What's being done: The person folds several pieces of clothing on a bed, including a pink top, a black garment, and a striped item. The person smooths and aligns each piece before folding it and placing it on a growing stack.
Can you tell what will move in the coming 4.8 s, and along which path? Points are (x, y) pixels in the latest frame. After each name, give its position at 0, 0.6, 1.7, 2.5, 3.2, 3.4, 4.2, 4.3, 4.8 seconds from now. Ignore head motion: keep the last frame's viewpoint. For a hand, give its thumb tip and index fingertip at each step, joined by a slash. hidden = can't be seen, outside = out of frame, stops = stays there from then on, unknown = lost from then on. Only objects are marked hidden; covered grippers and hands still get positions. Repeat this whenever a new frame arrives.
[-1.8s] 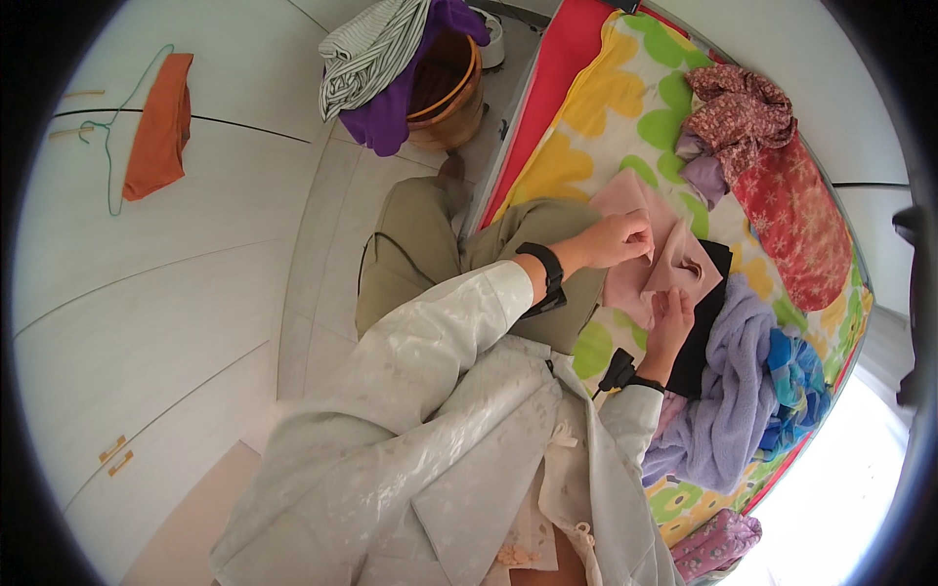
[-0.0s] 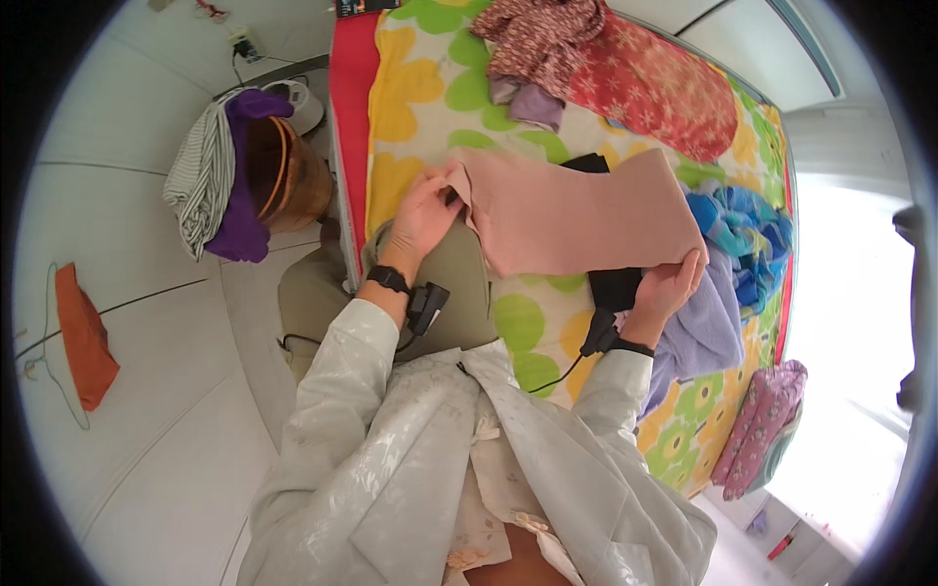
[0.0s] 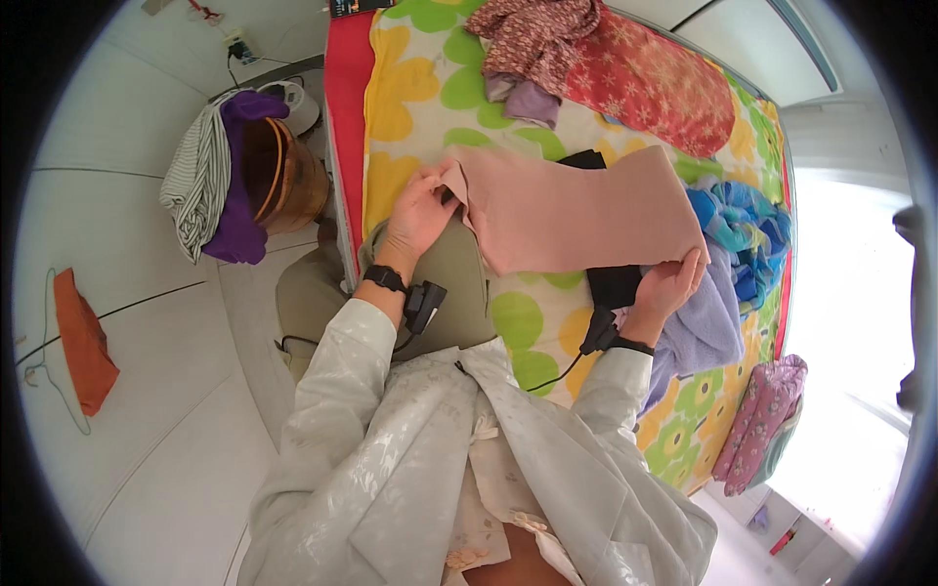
pink garment: (575, 214) (527, 192) (564, 200) (585, 211) (566, 224) (557, 219) (516, 218) (520, 220) (565, 165)
left hand: (434, 180)/(432, 175) (432, 181)/(433, 179) (432, 173)/(437, 183) (474, 190)/(478, 182) (466, 194)/(472, 179) (465, 191)/(472, 178) (465, 189)/(469, 177) (466, 189)/(469, 177) (465, 178)/(482, 174)
right hand: (700, 253)/(698, 232) (533, 230)/(533, 214) (649, 227)/(652, 209) (686, 215)/(694, 189) (663, 259)/(664, 247) (625, 234)/(629, 217) (550, 242)/(562, 240) (557, 237)/(566, 237) (533, 223)/(545, 209)

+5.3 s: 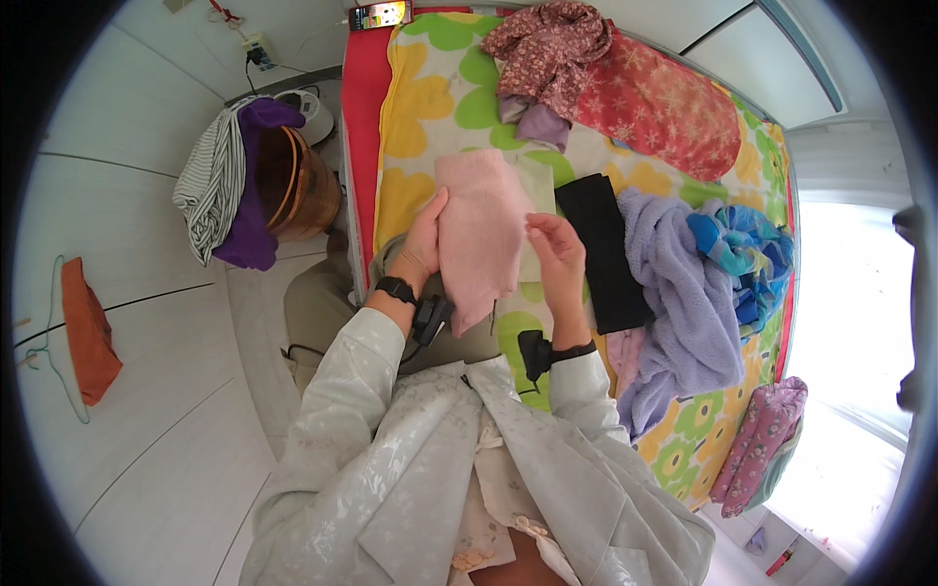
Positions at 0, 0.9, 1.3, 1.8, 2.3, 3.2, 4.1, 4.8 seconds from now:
pink garment: (481, 231) (568, 232) (499, 220) (557, 237) (535, 238) (536, 237) (504, 242) (595, 241)
left hand: (444, 188)/(472, 191) (482, 208)/(487, 186) (488, 217)/(501, 194) (479, 221)/(485, 188) (479, 225)/(486, 192) (487, 229)/(494, 193) (495, 226)/(500, 196) (483, 215)/(491, 191)
right hand: (531, 236)/(529, 220) (623, 240)/(622, 227) (500, 248)/(501, 234) (644, 236)/(647, 228) (586, 244)/(594, 230) (583, 252)/(588, 246) (512, 267)/(519, 240) (634, 260)/(641, 249)

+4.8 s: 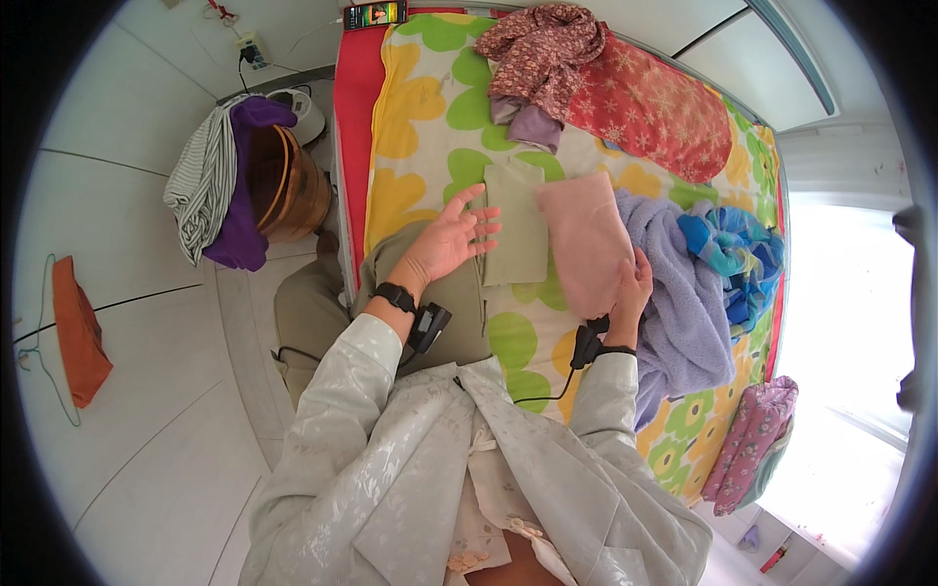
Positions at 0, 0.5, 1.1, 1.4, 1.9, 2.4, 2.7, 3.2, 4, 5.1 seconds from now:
pink garment: (586, 242) (597, 270) stops
pale green garment: (514, 224) (514, 224) (515, 218) (533, 221) (604, 190) (597, 244) (545, 216) (508, 220) (508, 207) (564, 258)
left hand: (475, 215)/(483, 191) (472, 213)/(482, 194) (474, 214)/(487, 197) (475, 213)/(489, 197) (474, 218)/(483, 195) (488, 226)/(499, 206) (498, 246)/(507, 211) (479, 213)/(497, 208) (475, 211)/(499, 210) (458, 197)/(478, 196)
right hand: (625, 260)/(631, 250) (494, 265)/(514, 239) (529, 255)/(529, 250) (561, 253)/(559, 245) (654, 252)/(650, 219) (635, 255)/(623, 225) (573, 226)/(561, 199) (594, 222)/(583, 199) (490, 253)/(500, 242) (702, 298)/(701, 280)

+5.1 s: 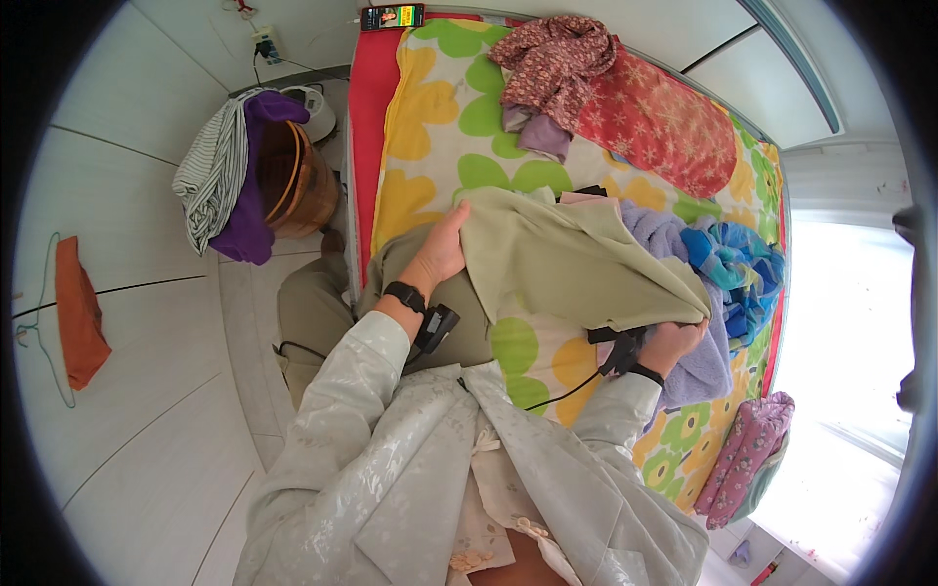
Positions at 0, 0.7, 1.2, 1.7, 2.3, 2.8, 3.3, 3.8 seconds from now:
pale green garment: (572, 264) (565, 267) (606, 268) (569, 244) (570, 236) (563, 244) stops
left hand: (467, 202)/(487, 201) (474, 215)/(469, 186) (481, 217)/(479, 200) (493, 224)/(491, 232) (489, 228)/(511, 236) (481, 221)/(502, 232) (485, 224)/(495, 230) (482, 223)/(490, 227)
right hand: (703, 310)/(701, 293) (704, 329)/(714, 324) (743, 345)/(749, 340) (632, 262)/(640, 243) (480, 289)/(498, 252) (554, 277)/(552, 258) (550, 277)/(567, 259) (528, 277)/(541, 266)

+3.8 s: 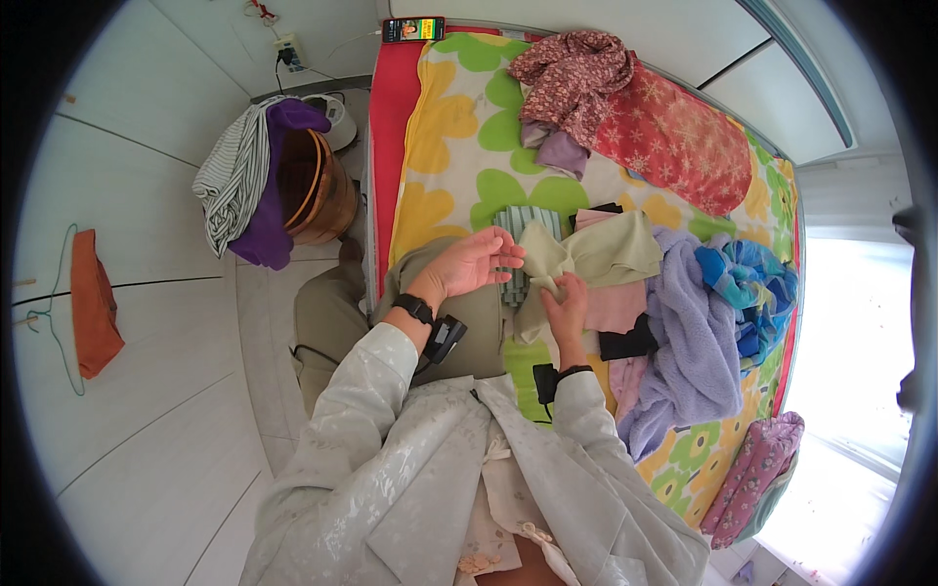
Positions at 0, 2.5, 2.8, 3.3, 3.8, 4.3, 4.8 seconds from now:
left hand: (499, 239)/(506, 242) (424, 299)/(405, 295) (515, 248)/(509, 253) (490, 238)/(485, 240) stops
right hand: (543, 293)/(556, 282) (536, 297)/(540, 288) (596, 287)/(603, 282) (527, 306)/(546, 275) (560, 293)/(560, 278) (584, 282)/(598, 268) (539, 284)/(573, 263)

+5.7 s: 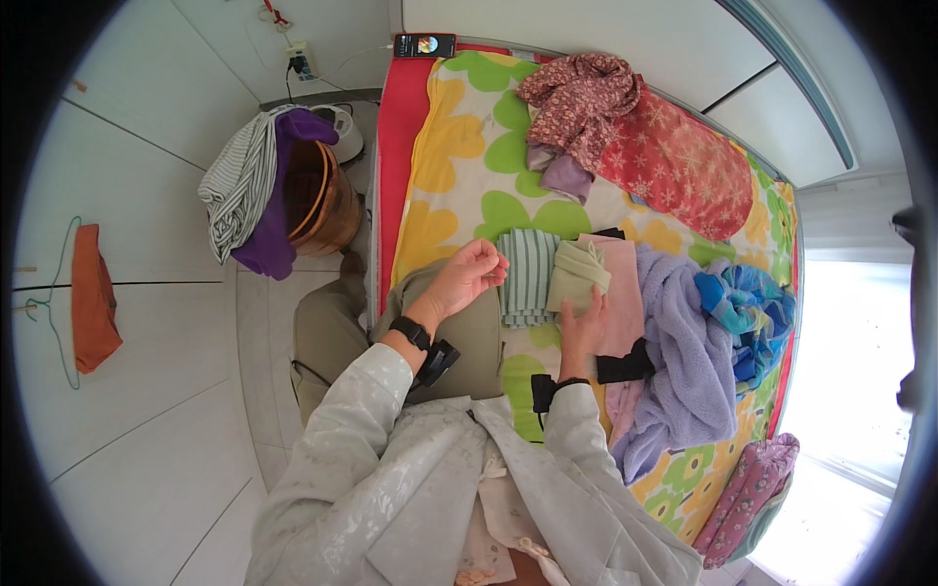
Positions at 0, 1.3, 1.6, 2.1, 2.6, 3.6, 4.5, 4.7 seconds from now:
pale green garment: (577, 275) (610, 260) (606, 266) stops
green striped garment: (526, 274) (526, 274) (526, 274) (528, 269) (535, 267) (560, 265) (544, 264) (547, 268)
left hand: (494, 257)/(492, 258) (493, 258)/(489, 258) (491, 256)/(489, 257) (491, 256)/(489, 257) (490, 255)/(489, 256) (490, 252)/(489, 254) (529, 287)/(527, 259) (524, 279)/(522, 268)
right hand: (564, 304)/(598, 288) (598, 301)/(621, 289) (515, 309)/(535, 276) (533, 307)/(536, 292) (550, 298)/(552, 291) (585, 291)/(584, 286) (569, 277)/(566, 267) (579, 280)/(578, 270)

